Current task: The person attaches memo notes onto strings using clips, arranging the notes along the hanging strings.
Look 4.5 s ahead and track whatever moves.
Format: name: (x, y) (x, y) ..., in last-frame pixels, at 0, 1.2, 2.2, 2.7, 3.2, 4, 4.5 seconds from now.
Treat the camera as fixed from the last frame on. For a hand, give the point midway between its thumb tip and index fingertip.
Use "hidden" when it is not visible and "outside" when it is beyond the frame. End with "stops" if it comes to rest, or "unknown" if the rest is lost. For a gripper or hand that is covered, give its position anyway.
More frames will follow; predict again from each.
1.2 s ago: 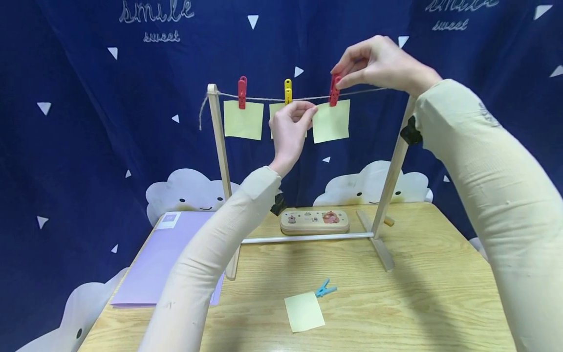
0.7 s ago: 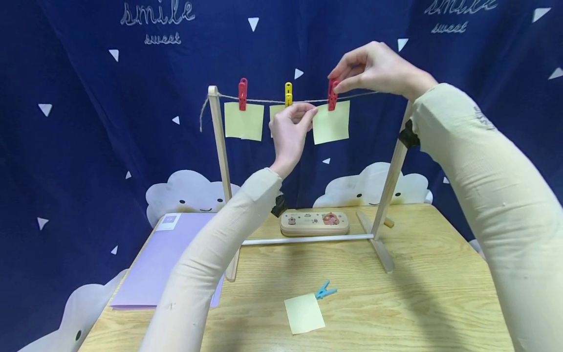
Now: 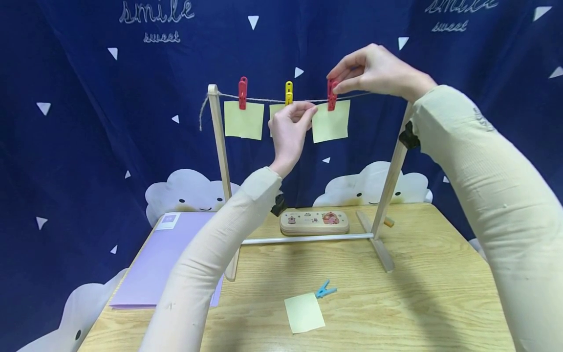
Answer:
left hand: (318, 106) (311, 116) (303, 177) (296, 236) (302, 281) (311, 298) (310, 300)
right hand: (334, 85) (335, 85) (368, 147) (361, 225) (343, 271) (334, 282) (329, 286)

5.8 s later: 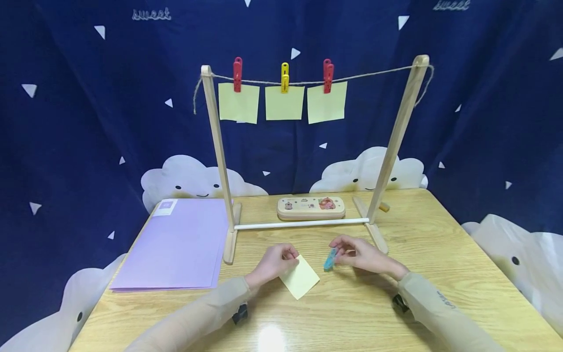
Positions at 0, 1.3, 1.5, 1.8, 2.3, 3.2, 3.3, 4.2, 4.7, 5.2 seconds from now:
yellow memo note: (300, 278) (365, 145) (372, 129) (380, 109) (379, 102) (374, 105) (374, 105) (371, 102) (372, 97) (373, 98)
blue plastic clip: (331, 260) (401, 118) (408, 94) (404, 70) (391, 55) (377, 63) (378, 64) (377, 66) stops
left hand: (300, 260) (353, 134) (360, 118) (366, 100) (367, 93) (361, 95) (361, 95) (358, 93) (359, 89) (360, 89)
right hand: (335, 254) (409, 114) (415, 89) (414, 59) (401, 43) (383, 52) (382, 53) stops

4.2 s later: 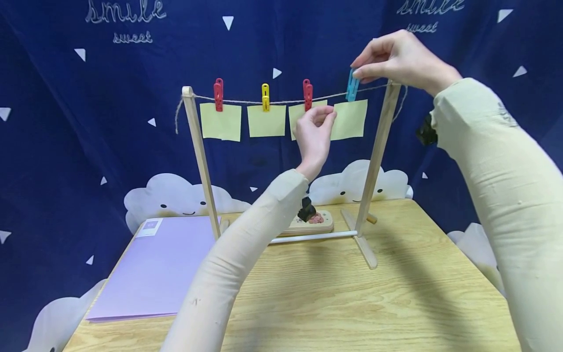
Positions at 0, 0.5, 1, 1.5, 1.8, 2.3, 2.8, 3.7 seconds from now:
left hand: (337, 111) (338, 107) (339, 107) (338, 107) (338, 108) (335, 109) (333, 118) (321, 141)

